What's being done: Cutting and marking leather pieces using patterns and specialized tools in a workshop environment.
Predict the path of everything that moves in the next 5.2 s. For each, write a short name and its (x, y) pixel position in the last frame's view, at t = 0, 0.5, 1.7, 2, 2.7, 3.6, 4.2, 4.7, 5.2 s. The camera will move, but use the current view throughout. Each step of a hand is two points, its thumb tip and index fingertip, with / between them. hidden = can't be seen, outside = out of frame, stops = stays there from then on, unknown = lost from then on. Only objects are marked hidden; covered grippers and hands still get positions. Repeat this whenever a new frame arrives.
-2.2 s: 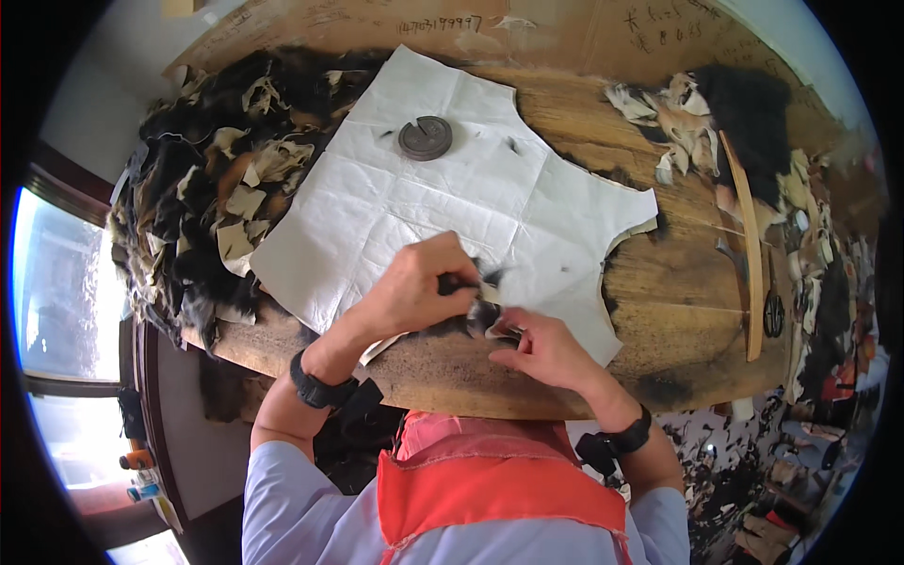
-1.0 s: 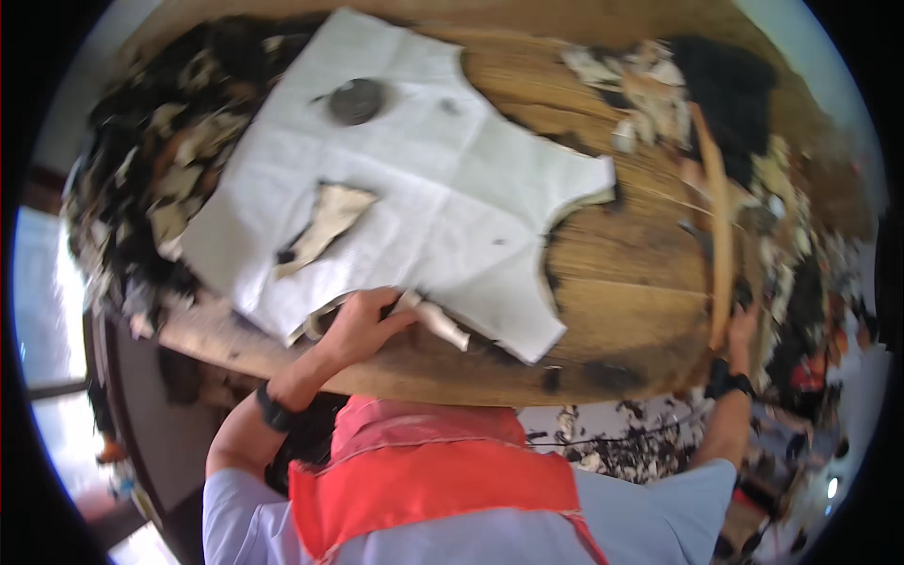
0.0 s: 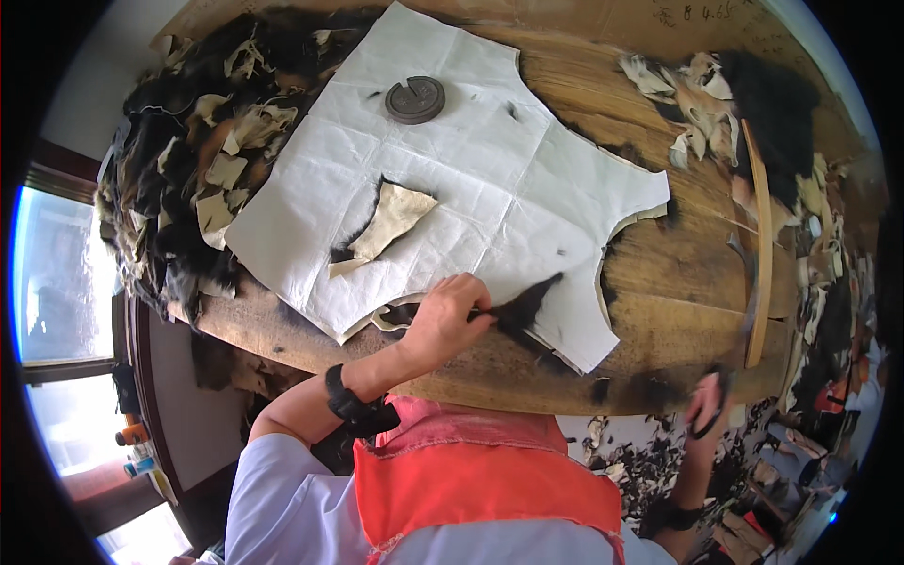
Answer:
round slotted metal weight: (415, 99) (415, 99) (415, 99) (415, 99) (415, 99) (415, 99) (415, 99) (417, 99) (434, 106)
black-handled scissors: (710, 388) (564, 433) (720, 340) (718, 328) (775, 319) (778, 258) stops
wide tapered fur offcut: (386, 223) (386, 223) (346, 233) (293, 213) (289, 236) (317, 215) (301, 163) (286, 132) hidden
narrow black fur strip: (520, 307) (535, 316) hidden hidden hidden hidden hidden hidden hidden
small metal cutting blade: (737, 242) (737, 242) (737, 242) (737, 242) (737, 242) (679, 159) (615, 84) (651, 100) (651, 100)
left hand: (486, 323)/(480, 306) (496, 350)/(515, 331) (325, 221)/(318, 211) (268, 195)/(260, 189) (265, 224)/(259, 217) (299, 213)/(291, 205) (287, 149)/(276, 144) (443, 140)/(423, 86) (460, 136)/(438, 89)
right hand: (712, 377)/(702, 389) (561, 452)/(561, 453) (714, 348)/(722, 360) (711, 344)/(722, 348) (774, 325)/(784, 327) (687, 188)/(685, 179) (618, 130)/(609, 125) (569, 152)/(592, 149) (601, 155)/(620, 163)

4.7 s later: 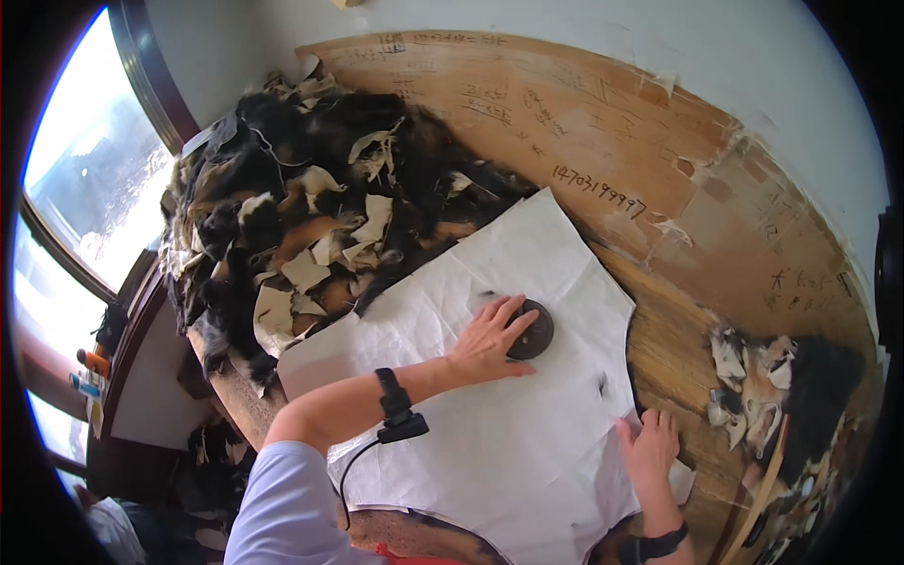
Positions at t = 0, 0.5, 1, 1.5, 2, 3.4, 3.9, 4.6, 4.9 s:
white vest-shaped paper pattern: (494, 395) (494, 395) (494, 395) (543, 423) (487, 485) (426, 418) (372, 447) (349, 482) (383, 533)
round slotted metal weight: (525, 329) (539, 346) (492, 290) (450, 241) stops
left hand: (526, 369)/(534, 307) (543, 372)/(546, 317) (476, 276)/(474, 261) (510, 329)/(514, 315) (399, 376)/(415, 382) (359, 436)/(337, 402) (337, 410)/(320, 397) (540, 559)/(555, 516) (470, 516)/(455, 477)
right hand: (626, 420)/(646, 422) (651, 422)/(663, 433) (667, 442)/(678, 440) (578, 529)/(604, 504) outside/(666, 559) (596, 447)/(601, 435) (572, 415)/(574, 409) (547, 537)/(554, 512) (590, 520)/(604, 490)

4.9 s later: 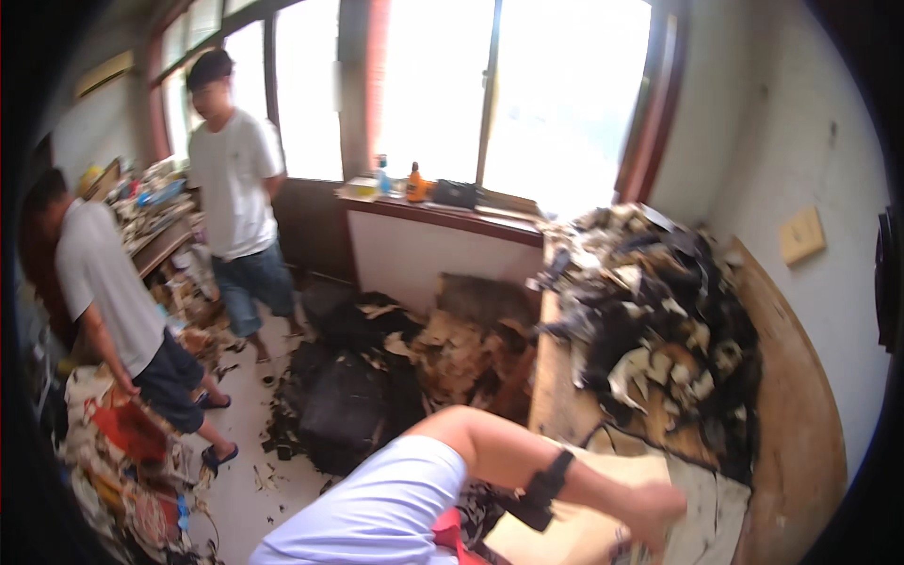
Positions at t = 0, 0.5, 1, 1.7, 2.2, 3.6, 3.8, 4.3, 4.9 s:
white vest-shaped paper pattern: (579, 516) (677, 348) (718, 222) (719, 195) (692, 224) (697, 236) stops
vest-shaped black fur panel with cream backing: (692, 508) (692, 508) (692, 508) (692, 508) (692, 508) (677, 563) (692, 558) outside outside
left hand: (641, 544)/(651, 522) (723, 283)/(736, 279) (698, 210)/(709, 202) (681, 197)/(696, 192) (661, 206)/(671, 199) (694, 426)/(695, 427) (744, 431)/(744, 431) (740, 486)/(739, 483) outside

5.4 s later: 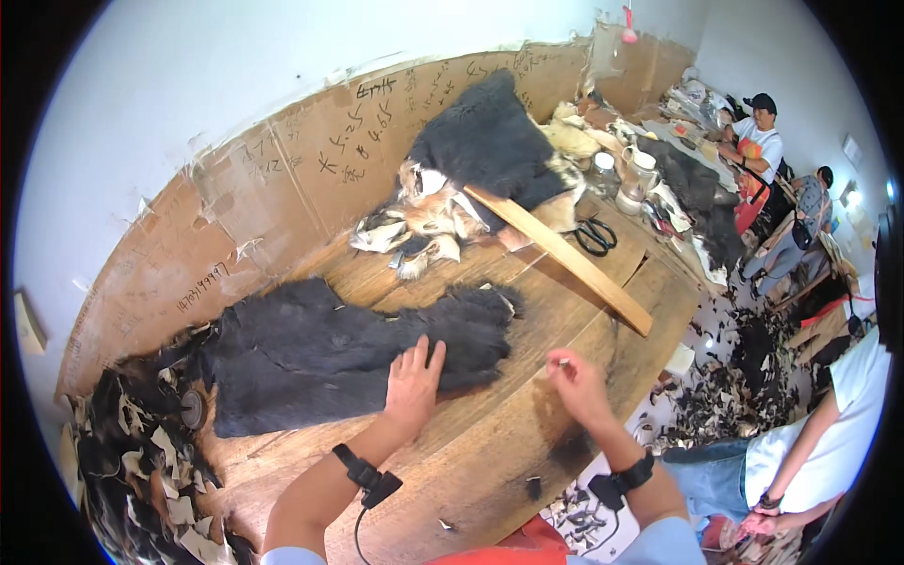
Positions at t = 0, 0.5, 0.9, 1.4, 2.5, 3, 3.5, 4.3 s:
vest-shaped black fur panel with cream backing: (353, 356) (347, 281) (388, 416) (370, 430) (474, 389) stops
left hand: (428, 383)/(439, 345) (221, 247)/(258, 223) (253, 498)/(248, 488) (253, 512)/(234, 506) (284, 476)/(278, 473) (296, 440)/(285, 438) (313, 417)/(301, 414) (301, 414)/(288, 409)
right hand: (551, 371)/(551, 360) (494, 385)/(515, 336) (485, 354)/(491, 328) (485, 357)/(498, 346) (685, 336)/(687, 332) (693, 360)/(693, 359) (667, 364)/(668, 363) (661, 374)/(654, 378)

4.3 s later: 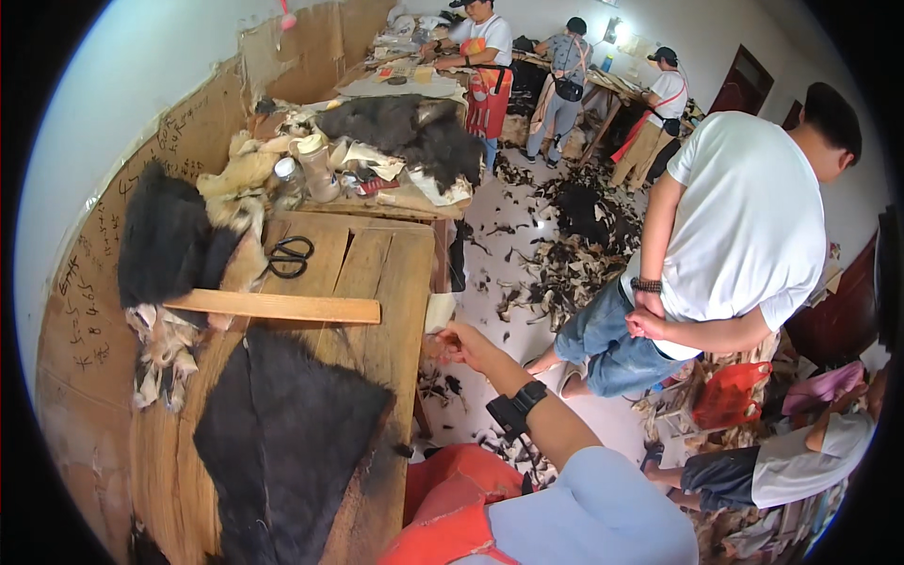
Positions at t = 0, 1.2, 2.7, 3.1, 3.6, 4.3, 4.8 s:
vest-shaped black fur panel with cream backing: (287, 445) (287, 445) (287, 445) (287, 445) (287, 445) (280, 482) (218, 510)
untrimmed black pelt with cream backing: (165, 237) (165, 237) (165, 237) (166, 225) (68, 369) (153, 525) (153, 525)
left hand: outside (416, 403)/(423, 401) outside outside outside outside unknown
right hand: (441, 330)/(438, 337) (506, 260)/(500, 272) (236, 314)/(236, 299) (195, 211)/(204, 212) unknown

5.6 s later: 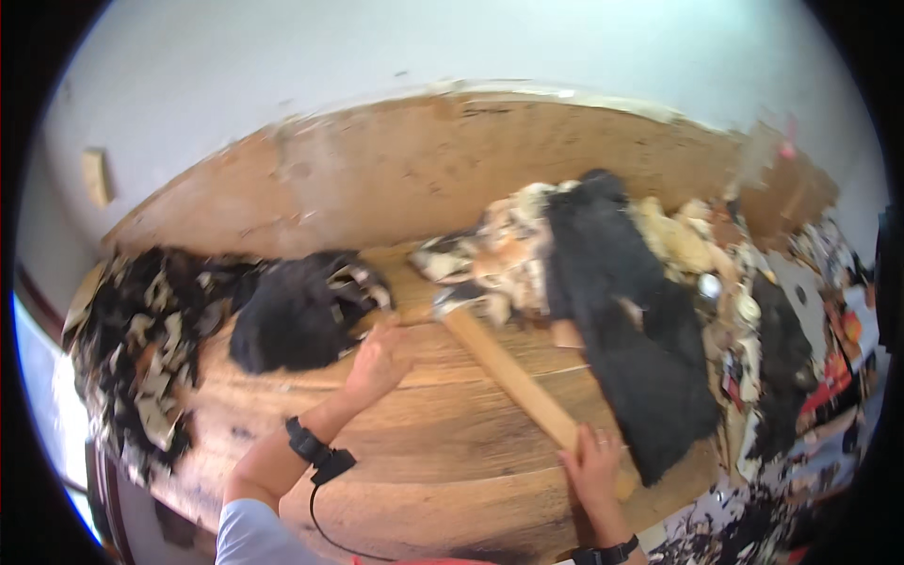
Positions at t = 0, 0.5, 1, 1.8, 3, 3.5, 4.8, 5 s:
long wooden ruler: (534, 400) (593, 435) (619, 453) (604, 532) (604, 532) (604, 532) hidden hidden
untrimmed black pelt with cream backing: (304, 311) (304, 311) (300, 311) (373, 483) (378, 490) (421, 497) (377, 489) (377, 489)
left hand: (417, 365)/(413, 329) (321, 370)/(310, 332) (304, 341)/(308, 337) (396, 409)/(389, 406) (296, 511)/(297, 493) (321, 526)/(311, 492) (357, 553)/(358, 531) (358, 560)/(355, 539)
right hand: (563, 454)/(586, 427) (626, 508)/(644, 489) (633, 489)/(653, 470) (407, 410)/(417, 408) (623, 451)/(633, 422) (656, 459)/(663, 444) (276, 431)/(277, 408) (280, 413)/(283, 408)

